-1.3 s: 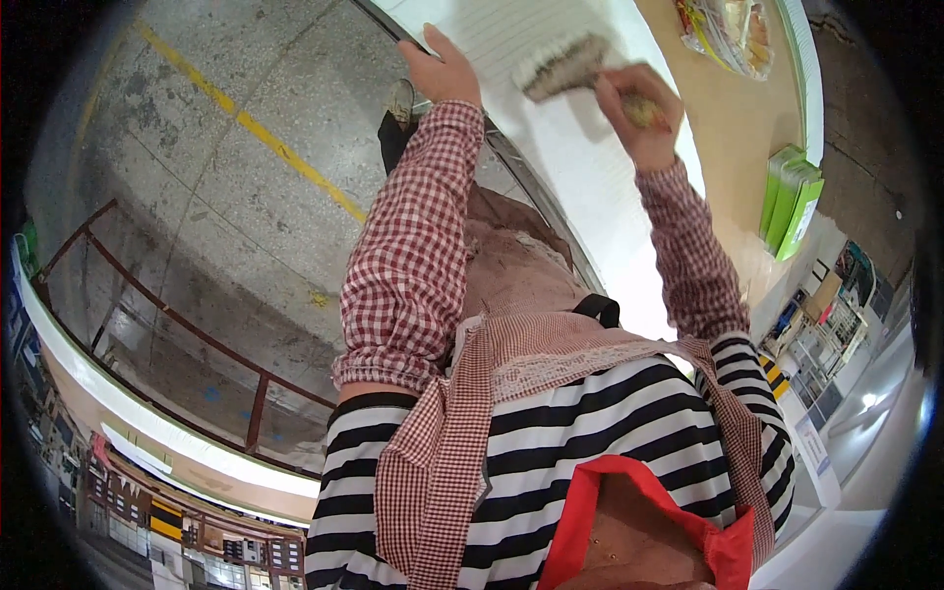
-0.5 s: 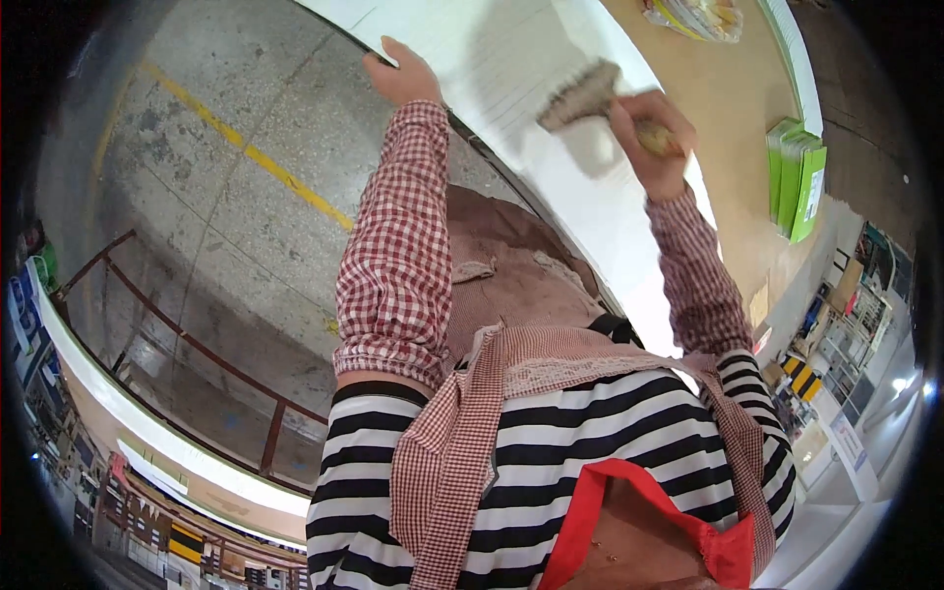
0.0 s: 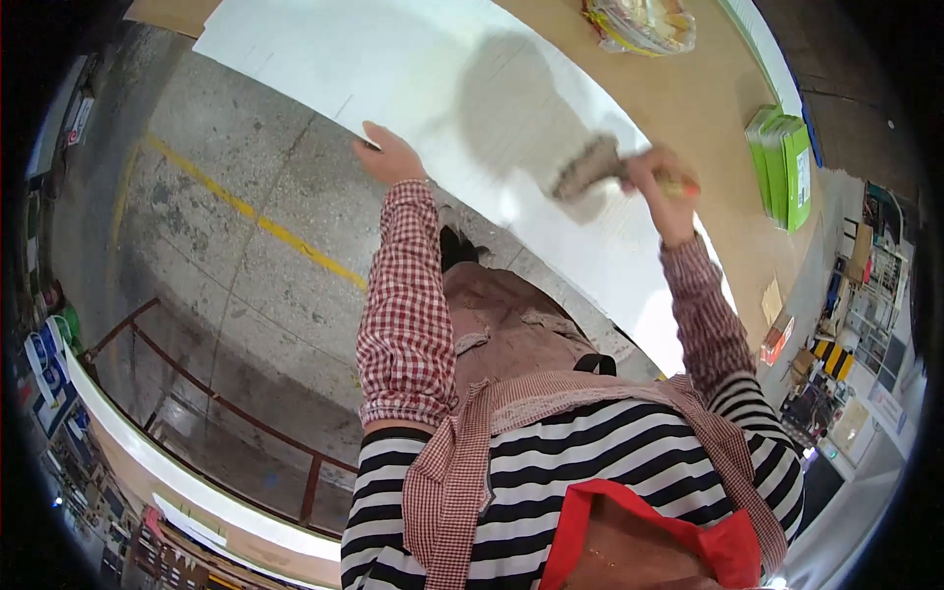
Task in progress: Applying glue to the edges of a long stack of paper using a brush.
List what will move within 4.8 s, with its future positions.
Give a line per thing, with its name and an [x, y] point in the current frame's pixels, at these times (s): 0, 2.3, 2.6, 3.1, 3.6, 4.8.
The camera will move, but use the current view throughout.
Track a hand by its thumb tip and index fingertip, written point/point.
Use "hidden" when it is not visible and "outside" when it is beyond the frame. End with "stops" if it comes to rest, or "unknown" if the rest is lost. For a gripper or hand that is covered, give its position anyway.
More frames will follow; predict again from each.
wide glue brush: [617, 168] [558, 79] [546, 51] [510, 27] [528, 30] [509, 95]
left hand: [367, 122]/[372, 128] [388, 149]/[404, 149] [398, 146]/[409, 146] [404, 148]/[418, 146] [351, 135]/[364, 138] [342, 99]/[355, 117]
right hand: [627, 163]/[631, 169] [568, 62]/[573, 69] [564, 42]/[566, 48] [529, 13]/[529, 21] [551, 15]/[553, 22] [511, 89]/[527, 88]

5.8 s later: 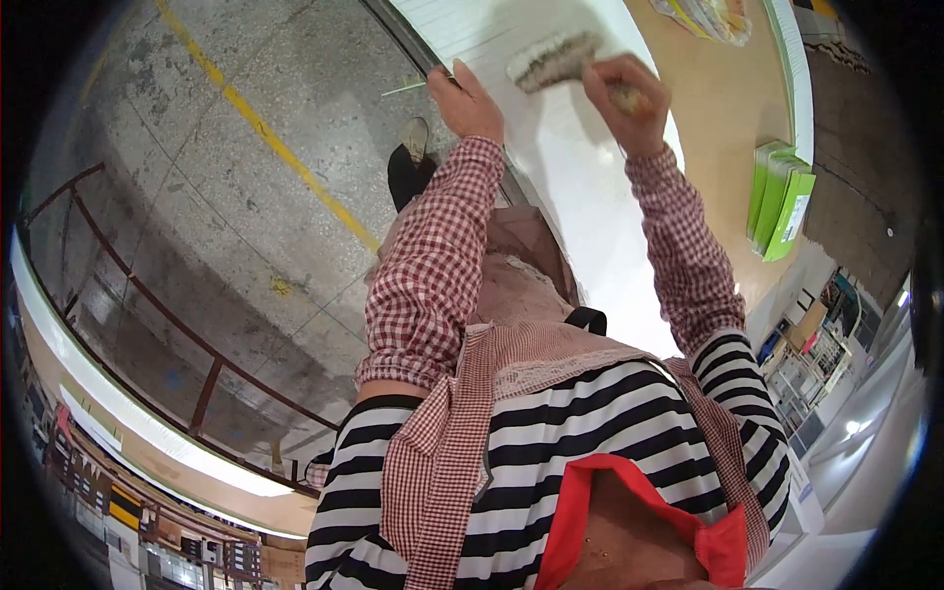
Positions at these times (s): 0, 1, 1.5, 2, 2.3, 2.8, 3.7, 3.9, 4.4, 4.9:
wide glue brush: [580, 68] [698, 169] [603, 85] [617, 114] [629, 194] [637, 215] [684, 220] [698, 173] [659, 137] [663, 160]
left hand: [462, 63]/[448, 68] [489, 114]/[465, 104] [496, 113]/[472, 100] [494, 113]/[472, 102] [489, 115]/[462, 105] [486, 112]/[462, 100] [481, 114]/[458, 104] [463, 111]/[437, 101] [438, 60]/[415, 58] [440, 61]/[424, 58]
right hand: [593, 80]/[602, 78] [725, 190]/[716, 175] [619, 97]/[617, 96] [632, 134]/[634, 136] [638, 201]/[641, 204] [645, 223]/[648, 228] [706, 233]/[698, 235] [725, 184]/[718, 176] [678, 132]/[669, 134] [680, 157]/[674, 160]

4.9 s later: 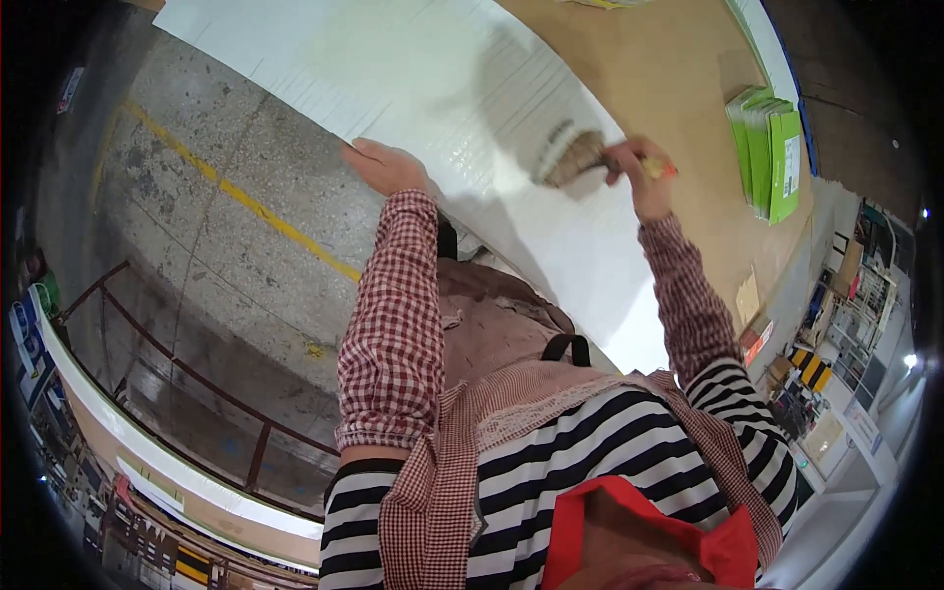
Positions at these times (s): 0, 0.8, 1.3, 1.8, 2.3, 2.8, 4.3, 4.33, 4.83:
wide glue brush: [597, 158] [567, 47] [572, 108] [577, 108] [525, 38] [584, 146] [589, 230] [585, 228] [621, 248]
left hand: [354, 141]/[348, 137] [356, 143]/[350, 139] [355, 145]/[351, 140] [355, 145]/[349, 141] [359, 149]/[349, 145] [357, 144]/[351, 139] [447, 204]/[410, 189] stops
right hand: [615, 148]/[611, 153] [618, 41]/[596, 34] [582, 94]/[579, 97] [598, 99]/[593, 105] [537, 28]/[534, 36] [588, 130]/[592, 136] [604, 248]/[608, 249] [601, 246]/[605, 247] [630, 264]/[636, 264]

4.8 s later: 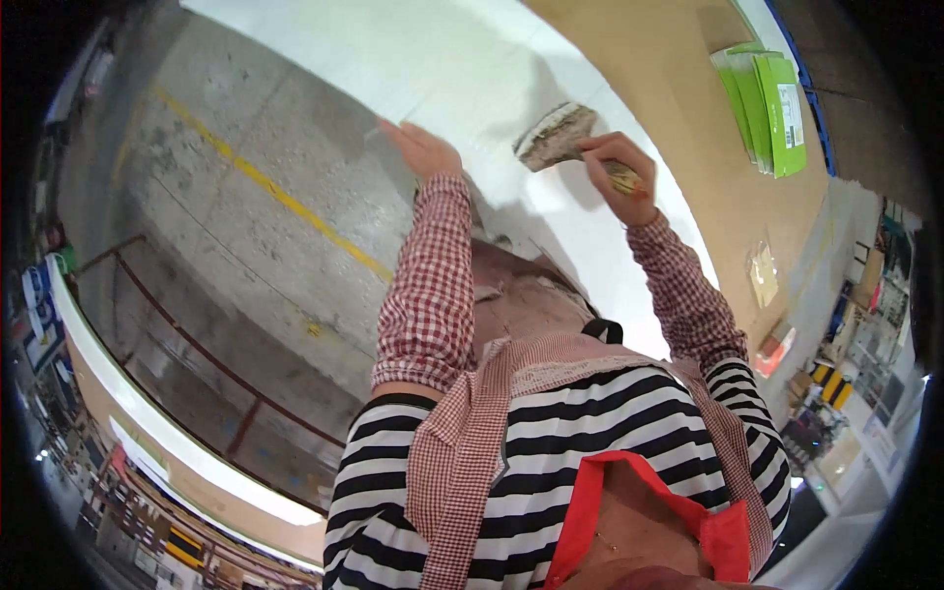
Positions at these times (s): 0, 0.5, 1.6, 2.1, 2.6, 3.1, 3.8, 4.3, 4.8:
wide glue brush: [578, 149] [596, 127] [689, 189] [692, 215] [740, 307] [766, 198] [748, 189] [766, 197] [795, 267]
plastic-lined glue pot with red handle: outside outside outside outside [728, 159] [751, 240] stops
left hand: [409, 122]/[385, 122] [405, 127]/[380, 122] outside outside [668, 123]/[674, 105] [642, 139]/[667, 110] [333, 177]/[316, 162] [314, 190]/[294, 187] [357, 159]/[333, 156]
right hand: [591, 166]/[598, 166] [611, 135]/[611, 136] [718, 221]/[718, 219] [717, 261]/[713, 245] [748, 342]/[751, 332] [783, 200]/[779, 201] [760, 184]/[760, 190] [789, 201]/[782, 196] [807, 269]/[806, 266]

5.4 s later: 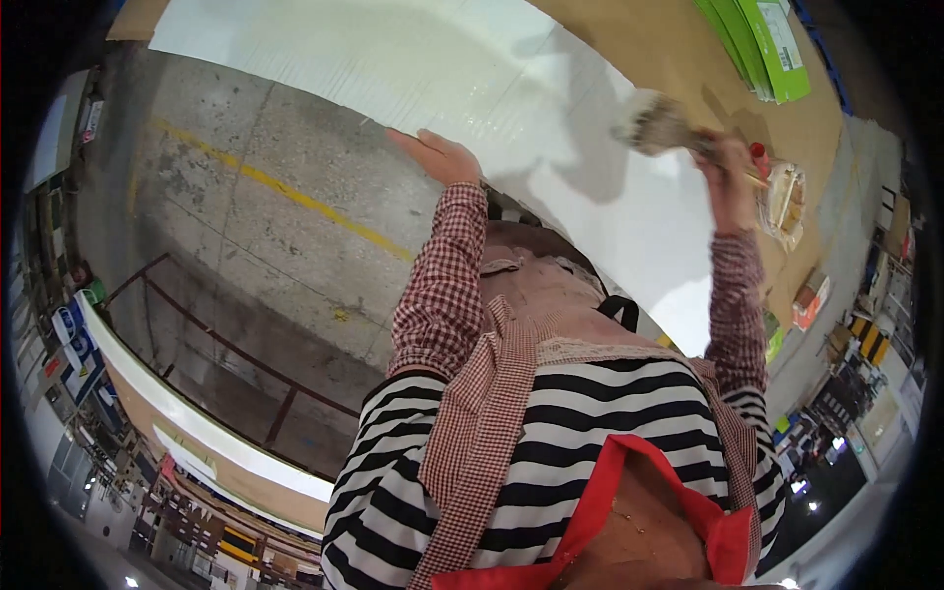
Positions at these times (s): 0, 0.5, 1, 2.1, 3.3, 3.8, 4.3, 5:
wide glue brush: [684, 137] [625, 159] [618, 120] [520, 49] [584, 65] [554, 50] [546, 48] [540, 35]
left hand: [421, 131]/[393, 131] [419, 129]/[388, 128] [421, 130]/[389, 124] [372, 104]/[342, 107] stops
right hand: [728, 150]/[721, 144] [629, 164]/[637, 164] [636, 126]/[637, 125] [529, 47]/[531, 43] [599, 55]/[600, 58] [569, 40]/[573, 46] [565, 33]/[571, 44] [550, 17]/[555, 28]

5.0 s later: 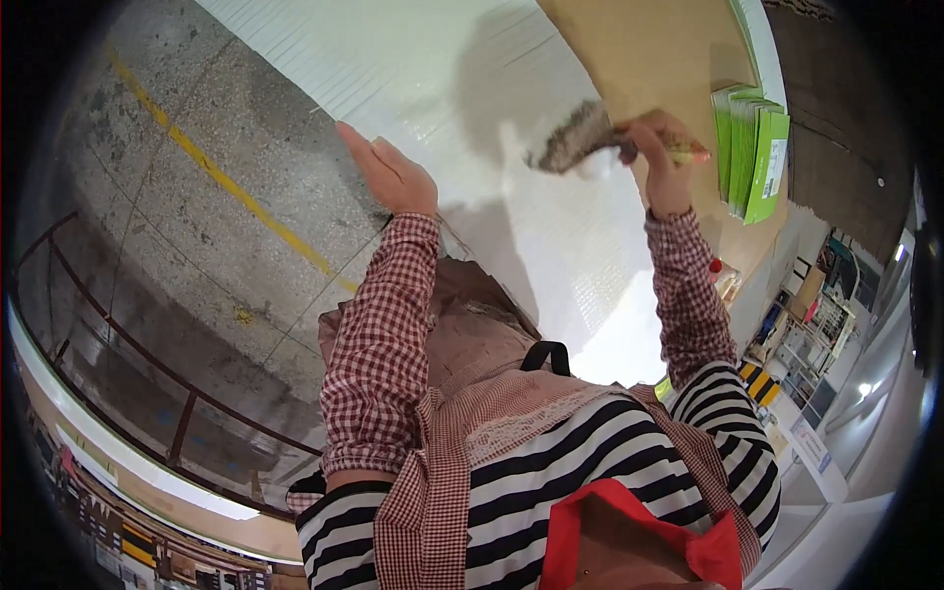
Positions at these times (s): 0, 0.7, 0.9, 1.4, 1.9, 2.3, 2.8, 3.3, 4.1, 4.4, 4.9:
wide glue brush: [608, 139] [603, 145] [592, 100] [632, 219] [637, 236] [636, 249] [565, 227] [569, 240] [600, 270] [602, 309] [616, 318]
right hand: [630, 127]/[626, 138] [624, 127]/[620, 137] [619, 88]/[615, 91] [651, 215]/[649, 223] [652, 226]/[647, 226] [653, 243]/[646, 245] [569, 236]/[579, 233] [575, 246]/[582, 248] [609, 275]/[613, 278] [609, 316]/[613, 319] [620, 327]/[625, 329]

